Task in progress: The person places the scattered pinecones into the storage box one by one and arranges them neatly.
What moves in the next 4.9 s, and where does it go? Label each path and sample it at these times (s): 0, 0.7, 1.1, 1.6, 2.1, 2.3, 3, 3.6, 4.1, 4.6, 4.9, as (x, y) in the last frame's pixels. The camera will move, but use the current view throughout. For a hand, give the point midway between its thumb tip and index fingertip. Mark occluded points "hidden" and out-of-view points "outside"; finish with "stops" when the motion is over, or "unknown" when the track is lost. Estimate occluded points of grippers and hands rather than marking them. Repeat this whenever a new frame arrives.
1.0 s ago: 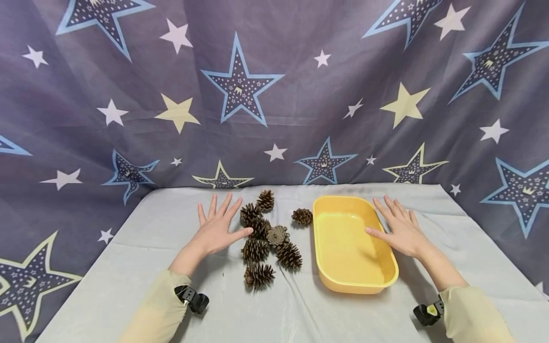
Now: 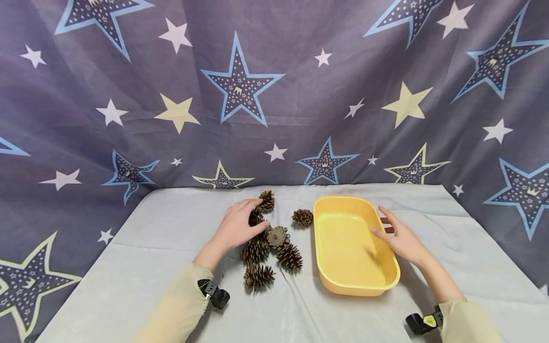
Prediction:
brown pinecone: (303, 218) (303, 218) (303, 218) (303, 218) (303, 219) (303, 219) (304, 216) (298, 204) (314, 199) (330, 204) (340, 207)
left hand: (258, 209) (284, 214) (292, 213) (295, 214) (293, 216) (293, 216) (293, 213) (291, 199) (307, 195) (323, 202) (332, 204)

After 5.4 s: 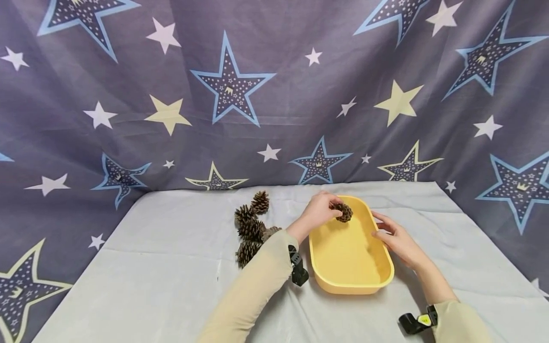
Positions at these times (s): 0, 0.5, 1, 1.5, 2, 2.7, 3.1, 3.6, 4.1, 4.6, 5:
left hand: (334, 208) (338, 212) (339, 212) (339, 211) (319, 198) (277, 189) (264, 192) (259, 195) (258, 196) (256, 194) (255, 191)

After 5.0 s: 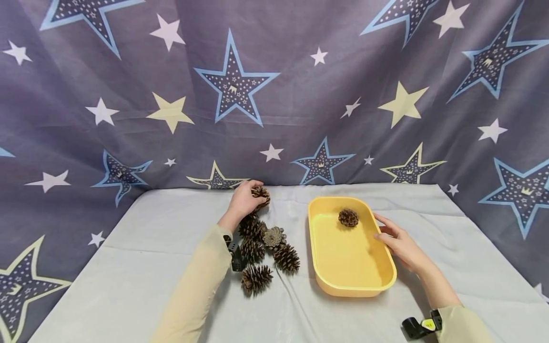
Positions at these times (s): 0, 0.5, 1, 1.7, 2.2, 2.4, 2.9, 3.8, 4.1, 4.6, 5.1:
brown pinecone: (260, 196) (267, 194) (280, 194) (301, 195) (318, 200) (322, 204) (326, 210) (329, 213) stops
left hand: (256, 191) (263, 187) (276, 188) (296, 190) (313, 194) (317, 197) (322, 206) stops

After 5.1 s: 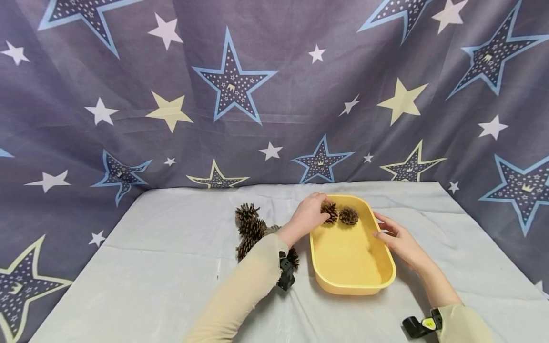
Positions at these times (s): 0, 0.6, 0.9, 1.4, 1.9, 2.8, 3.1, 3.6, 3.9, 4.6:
brown pinecone: (247, 213) (247, 213) (247, 213) (247, 213) (247, 213) (248, 211) (249, 210) (249, 210) (247, 206) (244, 199)
left hand: (321, 207) (305, 199) (289, 199) (262, 198) (245, 203) (246, 204) (248, 206) (247, 206) (247, 202) (243, 191)

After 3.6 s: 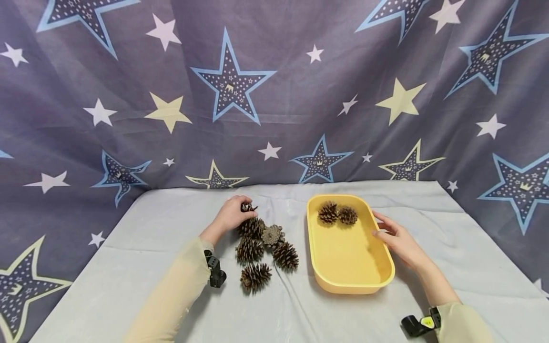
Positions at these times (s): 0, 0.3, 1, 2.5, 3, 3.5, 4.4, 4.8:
brown pinecone: (248, 210) (246, 206) (243, 199) (280, 200) (291, 203) (302, 202) (330, 213) (338, 217)
left hand: (246, 206) (246, 202) (242, 191) (279, 195) (291, 199) (302, 199) (330, 212) (336, 217)

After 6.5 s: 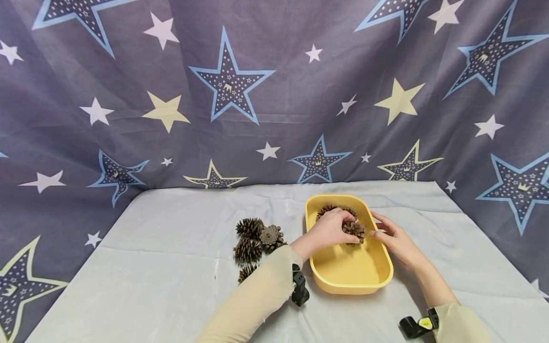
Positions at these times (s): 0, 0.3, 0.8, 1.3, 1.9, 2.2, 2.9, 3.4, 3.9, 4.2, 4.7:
left hand: (348, 229) (347, 229) (346, 226) (348, 226) (346, 225) (341, 222) (312, 215) (284, 211) (256, 214) (246, 217) (243, 223)

